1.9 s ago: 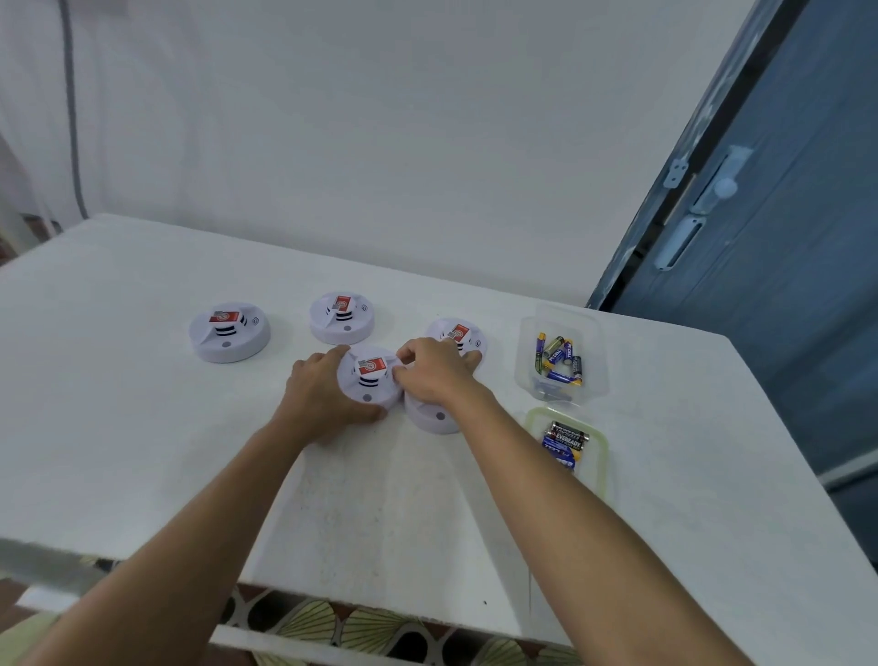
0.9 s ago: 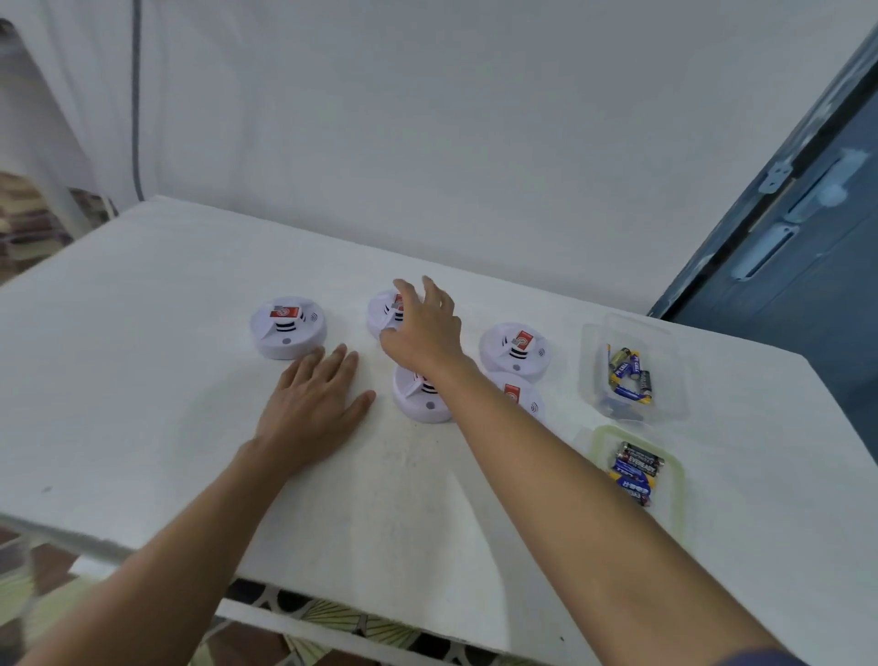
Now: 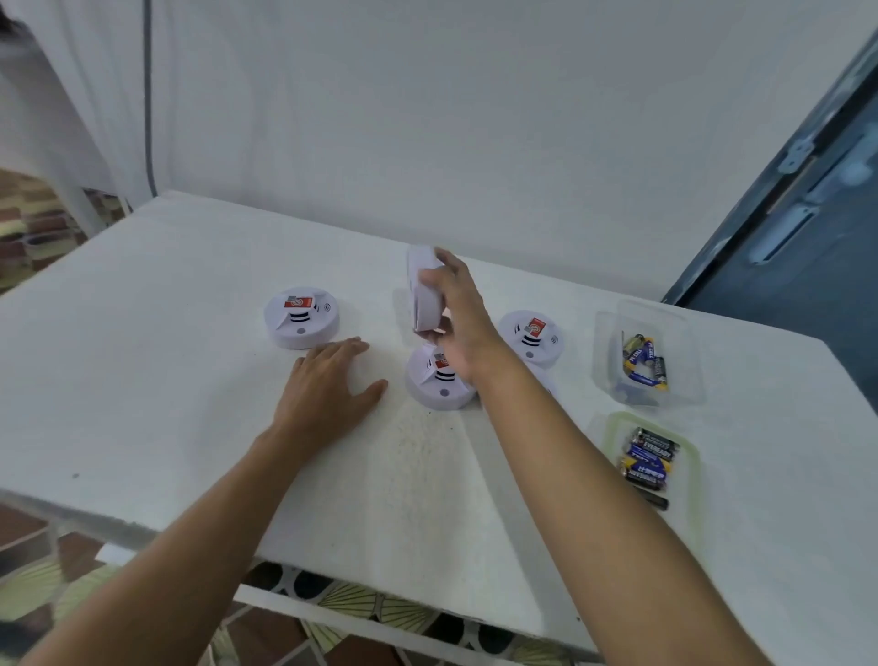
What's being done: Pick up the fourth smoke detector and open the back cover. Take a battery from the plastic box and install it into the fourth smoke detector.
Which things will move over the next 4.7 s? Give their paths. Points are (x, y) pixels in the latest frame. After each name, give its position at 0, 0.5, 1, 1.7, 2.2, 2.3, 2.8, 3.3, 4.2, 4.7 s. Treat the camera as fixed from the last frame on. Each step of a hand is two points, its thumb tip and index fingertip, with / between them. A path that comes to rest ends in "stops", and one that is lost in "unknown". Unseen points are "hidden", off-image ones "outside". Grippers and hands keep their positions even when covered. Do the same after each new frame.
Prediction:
white round smoke detector: (425, 290) (492, 367) (534, 394) (655, 414) (667, 436) (662, 437) (681, 450) (692, 464) (732, 455) (748, 459)
white flat detector back cover: hidden (497, 370) (552, 408) (521, 481) (537, 494) (540, 496) (561, 512) stops
black AA battery: hidden hidden hidden (671, 413) (682, 437) (675, 439) (677, 449) (689, 458) (760, 456) (752, 456)
black AA battery: hidden hidden hidden (689, 414) (699, 442) (692, 445) (694, 453) (704, 464) (757, 453) (765, 456)
left hand: (381, 381)/(364, 344) (512, 405)/(489, 325) (565, 436)/(534, 366) (536, 507)/(506, 457) (628, 485)/(604, 450) (683, 492)/(665, 452) (727, 480)/(723, 439) (750, 472)/(737, 455) (797, 497)/(756, 480) (762, 491)/(767, 457)
right hand: (417, 274)/(425, 255) (532, 330)/(482, 330) (575, 363)/(524, 359) (724, 399)/(666, 373) (737, 428)/(681, 392) (732, 434)/(685, 394) (741, 440)/(699, 407) (747, 445)/(711, 417) (780, 425)/(765, 432) (819, 437)/(771, 419)

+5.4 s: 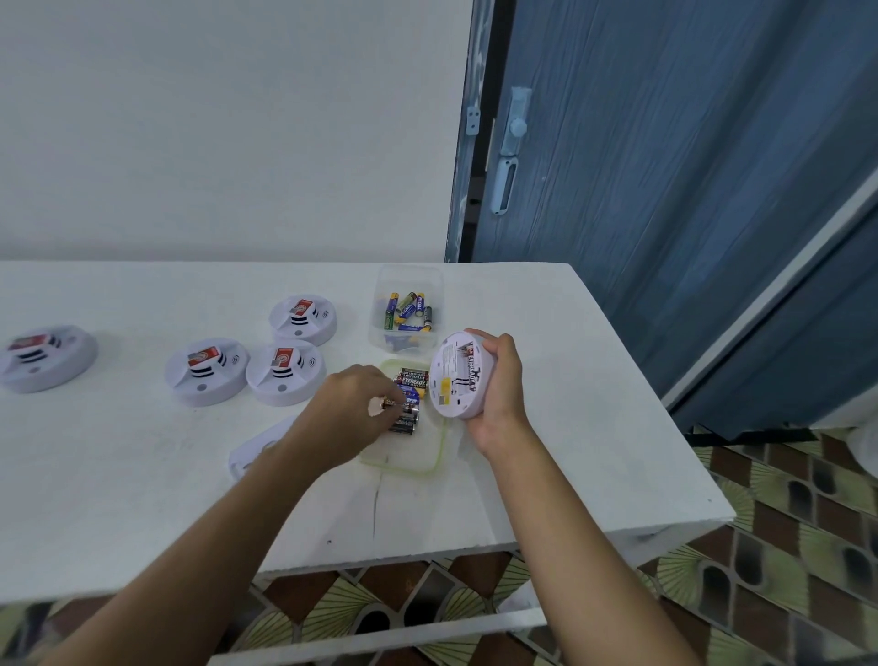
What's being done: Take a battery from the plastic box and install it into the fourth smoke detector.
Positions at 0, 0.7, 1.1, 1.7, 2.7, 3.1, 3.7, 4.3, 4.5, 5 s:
white round smoke detector: (461, 375) (442, 381) (443, 379) (472, 367) (484, 333) (492, 321) (487, 320) (502, 318) (505, 316) (494, 326)
black AA battery: (394, 405) hidden hidden hidden (395, 427) stops
black AA battery: (468, 364) (449, 377) (444, 368) (394, 433) stops
blue and yellow AA battery: hidden hidden hidden hidden hidden hidden (489, 286) (508, 317) stops
left hand: (397, 404)/(404, 400) (448, 367)/(442, 352) (448, 371)/(435, 354) (398, 447)/(403, 425) (413, 300)/(417, 311) (415, 325)/(417, 317) (487, 280)/(477, 275) (501, 300)/(499, 313) (494, 319)/(503, 324) (421, 288)/(432, 299)
right hand: (477, 341)/(457, 337) (453, 339)/(426, 337) (454, 340)/(425, 339) (489, 334)/(470, 333) (506, 305)/(487, 303) (514, 293)/(493, 291) (509, 294)/(488, 293) (512, 292)/(497, 298) (514, 299)/(499, 304) (516, 301)/(500, 304)

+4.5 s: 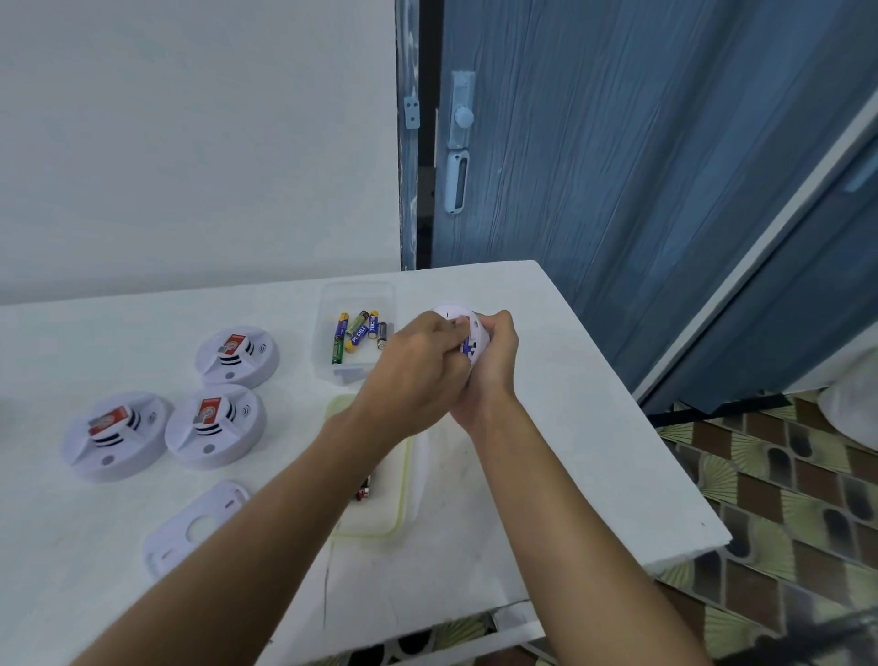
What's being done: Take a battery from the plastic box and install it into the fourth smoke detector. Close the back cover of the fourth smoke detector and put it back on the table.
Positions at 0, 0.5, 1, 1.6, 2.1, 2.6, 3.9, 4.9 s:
white round smoke detector: (462, 341) (452, 351) (451, 353) (432, 360) (388, 375) (312, 414) (246, 419) (205, 438)
white flat detector back cover: (199, 529) (199, 529) (199, 529) (199, 529) (199, 529) (199, 529) (134, 489) (172, 449)
blue and yellow AA battery: (466, 345) (468, 342) (467, 344) (448, 352) (404, 365) (329, 400) (261, 398) hidden
blue and yellow AA battery: hidden hidden hidden (412, 329) (388, 370) (303, 410) (250, 405) hidden
left hand: (448, 350)/(460, 352) (367, 312)/(382, 322) (359, 329)/(359, 323) (402, 343)/(401, 330) (381, 399)/(386, 381) (318, 443)/(288, 439) (163, 512)/(130, 451) (206, 465)/(162, 384)
right hand: (472, 318)/(453, 329) (475, 319)/(456, 327) (475, 322)/(448, 323) (457, 329)/(431, 330) (414, 341)/(383, 354) (334, 369)/(297, 386) (264, 371)/(221, 373) (230, 378)/(174, 397)

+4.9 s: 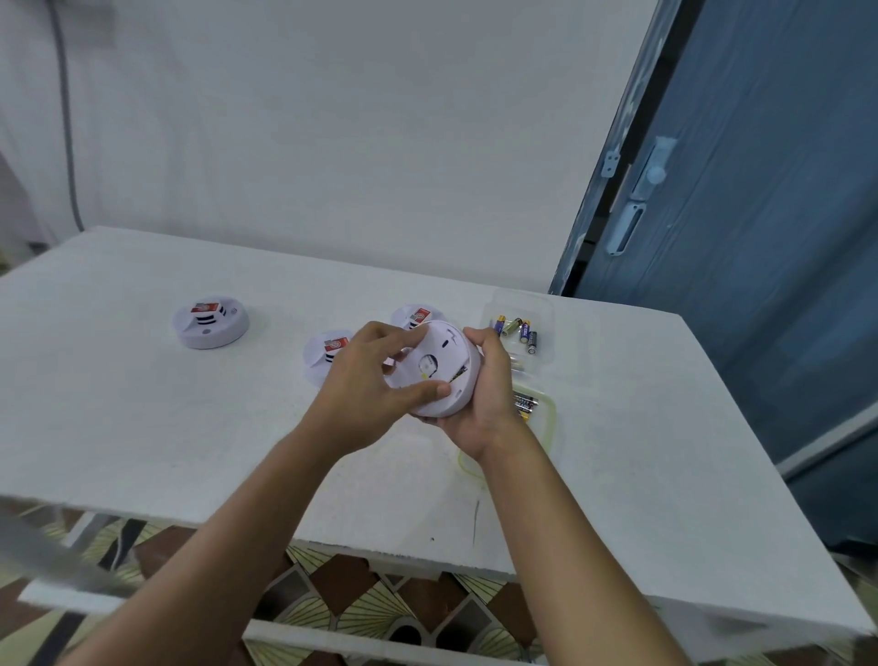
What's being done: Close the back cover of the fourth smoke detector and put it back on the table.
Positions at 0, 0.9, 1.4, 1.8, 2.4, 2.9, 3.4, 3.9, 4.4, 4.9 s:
white round smoke detector: (438, 368) (435, 373) (451, 365) (448, 348) (434, 337) (432, 378) (429, 341) (427, 340) (420, 340) (413, 336)
white flat detector back cover: (428, 365) (431, 369) (449, 354) hidden hidden hidden hidden hidden hidden hidden
left hand: (448, 383)/(424, 321) (443, 394)/(435, 325) (449, 414)/(434, 348) (434, 364)/(432, 336) (409, 321)/(422, 308) (411, 331)/(418, 336) (406, 344)/(397, 325) (423, 376)/(407, 314) (413, 375)/(398, 315) (408, 375)/(391, 316)
right hand: (461, 331)/(417, 335) (457, 337)/(416, 343) (470, 336)/(427, 341) (488, 324)/(441, 335) (470, 326)/(455, 326) (449, 337)/(436, 337) (458, 324)/(453, 321) (461, 302)/(446, 300) (452, 300)/(439, 297) (441, 297)/(430, 294)

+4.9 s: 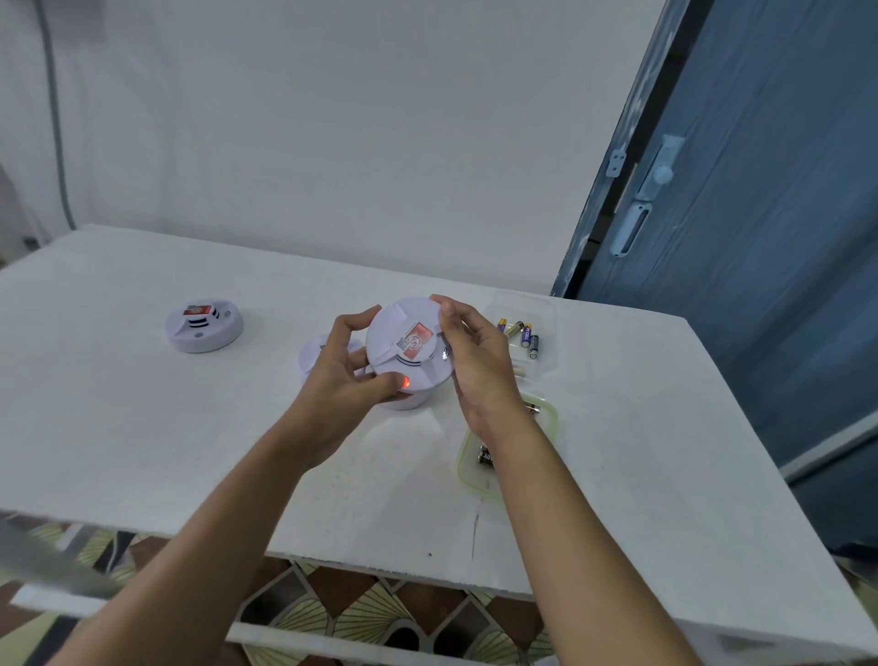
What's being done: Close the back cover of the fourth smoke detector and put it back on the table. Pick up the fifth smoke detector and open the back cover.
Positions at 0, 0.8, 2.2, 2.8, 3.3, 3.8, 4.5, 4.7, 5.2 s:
white round smoke detector: (410, 343) (363, 351) (355, 317) stops
white round smoke detector: (203, 325) (203, 325) (203, 325) (203, 325) (190, 326) (166, 321) (244, 345) (260, 348) (278, 345)
white flat detector back cover: hidden hidden hidden hidden hidden (173, 323) (246, 342) (262, 346) (274, 344)
left hand: (405, 385)/(388, 322) (384, 396)/(346, 304) (363, 311)/(338, 317) (245, 311)/(240, 298) (218, 349)/(187, 323) (144, 304)/(168, 310) (232, 304)/(233, 323) (258, 320)/(255, 320) (300, 352)/(285, 314)
right hand: (440, 304)/(428, 301) (391, 308)/(381, 311) (389, 333)/(399, 316) (288, 346)/(291, 317) (219, 398)/(245, 357) (228, 379)/(246, 355) (305, 315)/(266, 327) (311, 318)/(271, 319) (305, 302)/(287, 319)

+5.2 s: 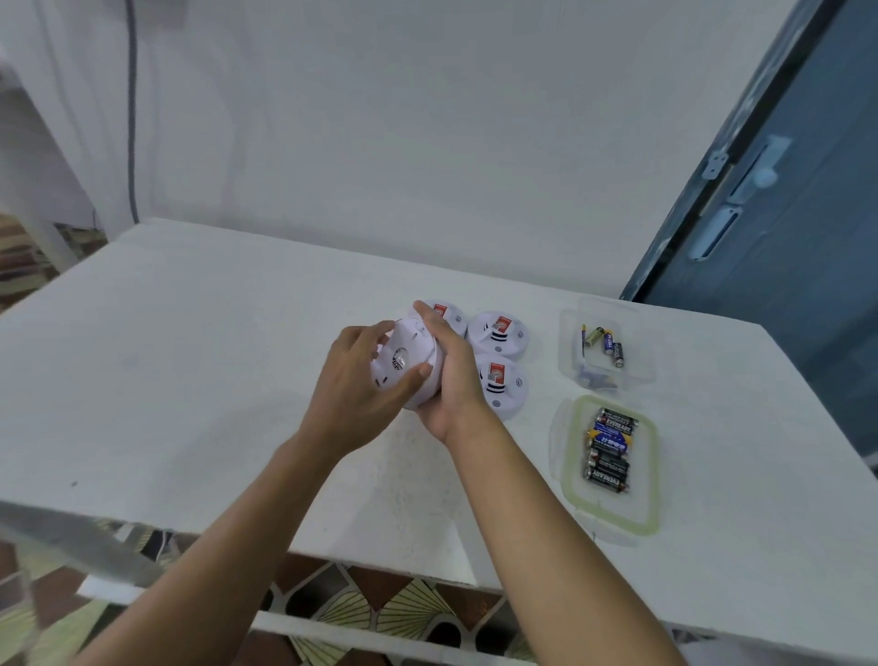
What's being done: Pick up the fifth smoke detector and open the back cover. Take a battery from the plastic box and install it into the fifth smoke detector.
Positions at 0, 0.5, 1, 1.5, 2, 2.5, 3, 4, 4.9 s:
white round smoke detector: (407, 361) (468, 379) (556, 396) (671, 422) (697, 439) (790, 469) (829, 473) (822, 465) (817, 470)
white flat detector back cover: (401, 358) (444, 371) (505, 384) (482, 447) (486, 455) (481, 460) stops
black AA battery: hidden hidden hidden (573, 410) (585, 419) (627, 441) (660, 453) (685, 450) (619, 494)
left hand: (426, 368)/(396, 324) (459, 373)/(430, 342) (506, 378)/(484, 361) (500, 465)/(466, 421) (504, 463)/(470, 414) (628, 430)/(615, 406) (661, 421)/(652, 426) (690, 425)/(681, 415) (614, 502)/(621, 487)
right hand: (418, 312)/(395, 329) (457, 327)/(433, 329) (518, 338)/(495, 340) (623, 363)/(600, 358) (645, 379)/(611, 366) (676, 395)/(659, 389) (708, 403)/(688, 390) (726, 405)/(710, 397) (756, 422)/(738, 407)

